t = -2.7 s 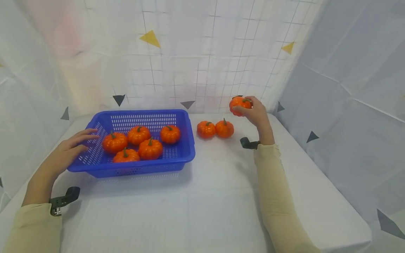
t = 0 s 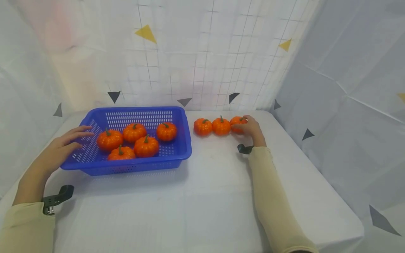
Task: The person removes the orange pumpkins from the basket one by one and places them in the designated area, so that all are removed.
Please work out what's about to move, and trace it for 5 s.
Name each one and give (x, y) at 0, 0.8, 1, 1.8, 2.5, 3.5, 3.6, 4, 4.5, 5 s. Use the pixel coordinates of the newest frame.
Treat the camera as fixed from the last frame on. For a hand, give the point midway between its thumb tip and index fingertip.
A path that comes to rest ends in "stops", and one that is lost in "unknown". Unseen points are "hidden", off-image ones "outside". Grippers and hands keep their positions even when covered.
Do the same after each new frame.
right hand: (244, 121) (249, 99) (246, 93) (210, 93) (174, 116) (155, 139) (154, 140) (148, 140) (147, 146) (145, 147)

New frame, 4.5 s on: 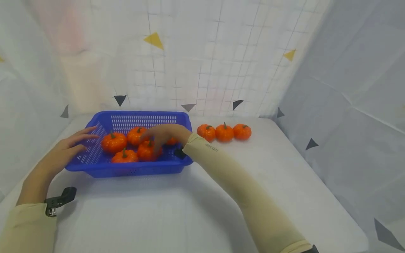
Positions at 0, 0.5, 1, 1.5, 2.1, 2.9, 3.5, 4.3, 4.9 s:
small orange pumpkin: (149, 151) (149, 151) (150, 146) (149, 139) (152, 130) (171, 129) (184, 129) (208, 129) (214, 131)
right hand: (150, 149) (149, 150) (148, 144) (148, 137) (150, 127) (169, 125) (184, 126) (209, 126) (214, 128)

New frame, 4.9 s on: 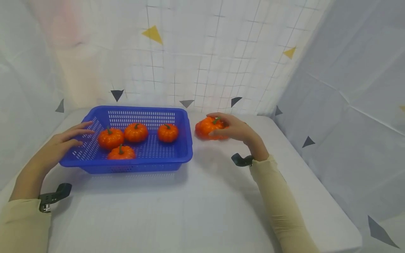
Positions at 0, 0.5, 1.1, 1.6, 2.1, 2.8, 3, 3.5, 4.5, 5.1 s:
small orange pumpkin: (213, 129) (212, 133) (208, 139) (206, 144) stops
right hand: (213, 125) (212, 130) (210, 137) (207, 141) (206, 142) (207, 141) (207, 141) (211, 128) (180, 123) (169, 128)

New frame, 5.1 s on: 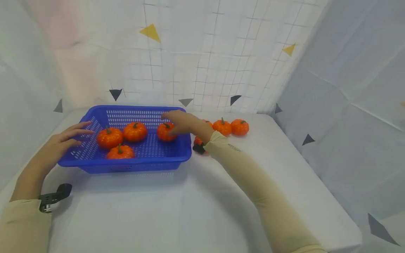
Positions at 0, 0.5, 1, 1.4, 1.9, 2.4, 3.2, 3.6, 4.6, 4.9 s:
small orange pumpkin: (166, 132) (166, 132) (165, 134) (164, 136) (163, 134) (163, 132) (163, 131) (164, 129) (168, 128) (173, 127)
right hand: (168, 127) (170, 133) (166, 134) (166, 136) (163, 132) (163, 130) (164, 130) (164, 129) (168, 126) (174, 125)

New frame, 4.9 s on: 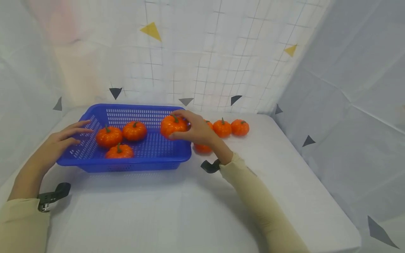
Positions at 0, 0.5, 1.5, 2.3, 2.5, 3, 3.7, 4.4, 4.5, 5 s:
small orange pumpkin: (173, 127) (184, 128) (211, 130) (225, 137) (228, 139) (229, 142) (227, 144) stops
right hand: (174, 125) (185, 125) (213, 131) (227, 136) (230, 140) (232, 142) (230, 144) (228, 144) (228, 144) (231, 142)

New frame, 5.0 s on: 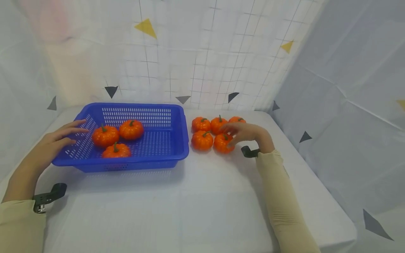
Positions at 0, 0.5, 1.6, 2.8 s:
right hand: (229, 139) (229, 139) (209, 124) (135, 124)

